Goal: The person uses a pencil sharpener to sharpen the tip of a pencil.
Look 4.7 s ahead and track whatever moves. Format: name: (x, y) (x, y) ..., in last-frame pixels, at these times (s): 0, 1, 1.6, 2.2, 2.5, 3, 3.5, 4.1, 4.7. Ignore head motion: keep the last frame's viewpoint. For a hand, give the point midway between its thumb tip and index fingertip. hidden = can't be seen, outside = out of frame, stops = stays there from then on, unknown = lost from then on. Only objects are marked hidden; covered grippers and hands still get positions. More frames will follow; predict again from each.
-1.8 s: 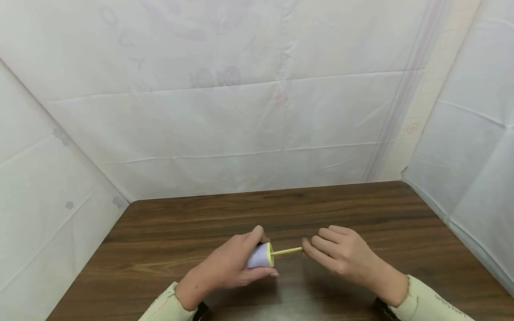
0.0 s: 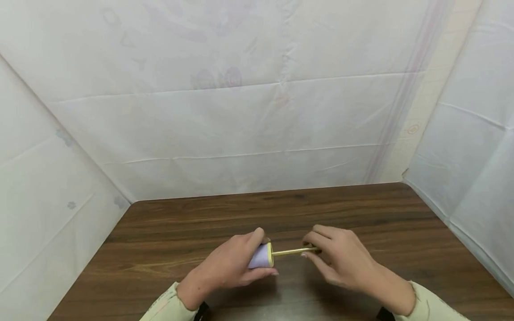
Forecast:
right hand: (294, 252) (296, 248) (301, 261) (299, 253) (302, 263) (299, 245) (302, 262) (300, 255) (293, 255)

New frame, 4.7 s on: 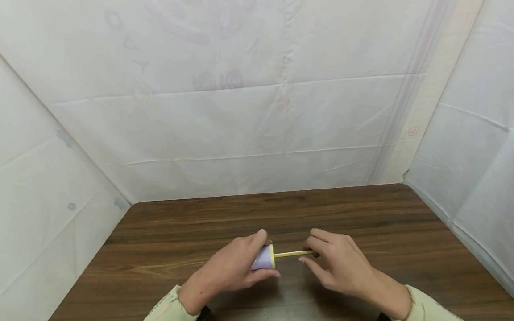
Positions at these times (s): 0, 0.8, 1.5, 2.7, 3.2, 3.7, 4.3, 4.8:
right hand: (295, 257) (302, 264) (303, 262) (303, 266) (301, 256) (300, 262) (301, 264) (298, 251)

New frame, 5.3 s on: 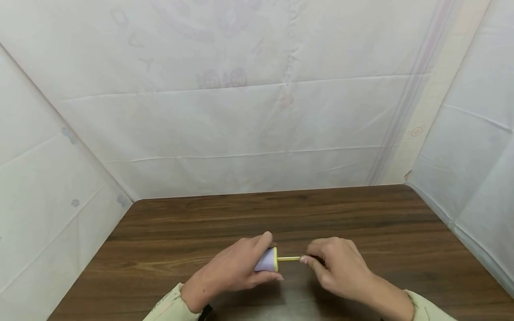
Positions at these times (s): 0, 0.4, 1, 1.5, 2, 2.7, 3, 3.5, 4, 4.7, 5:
right hand: (303, 267) (300, 257) (303, 265) (301, 253) (299, 265) (300, 264) (301, 267) (300, 259) (297, 259) (300, 263) (299, 263)

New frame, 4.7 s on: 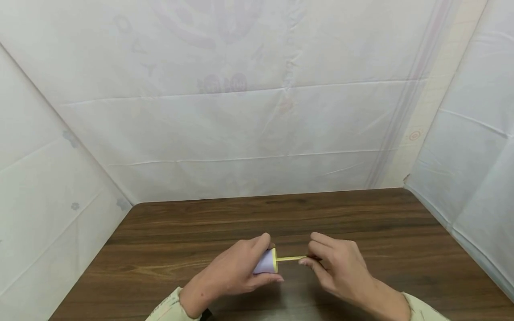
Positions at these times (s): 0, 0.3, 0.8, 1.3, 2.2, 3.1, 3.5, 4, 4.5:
right hand: (300, 266) (299, 266) (299, 256) (294, 256) (296, 262) (295, 262) (297, 247) (296, 269) (298, 260)

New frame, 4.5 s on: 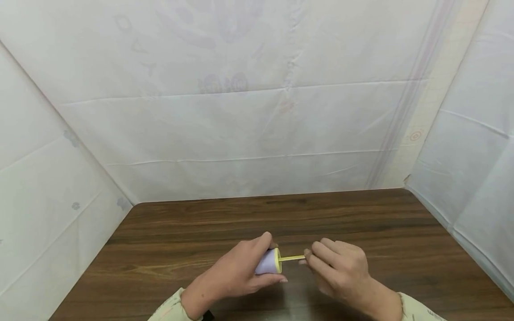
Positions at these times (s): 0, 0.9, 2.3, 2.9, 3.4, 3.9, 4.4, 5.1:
yellow pencil: (299, 258) (300, 255) (295, 267) (299, 253) (295, 271) (298, 255) (293, 270) (300, 254)
right hand: (299, 260) (301, 255) (299, 273) (299, 254) (302, 275) (296, 257) (297, 273) (302, 257)

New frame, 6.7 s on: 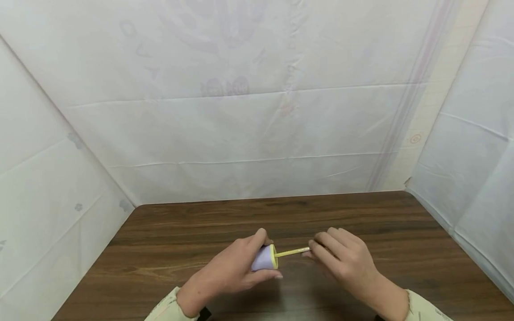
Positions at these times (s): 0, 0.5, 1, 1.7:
purple and yellow pencil sharpener: (264, 259) (267, 269) (264, 258) (268, 269)
yellow pencil: (298, 251) (295, 269) (298, 251) (297, 270)
left hand: (269, 265) (267, 275) (268, 266) (268, 276)
right hand: (300, 252) (302, 274) (298, 253) (303, 277)

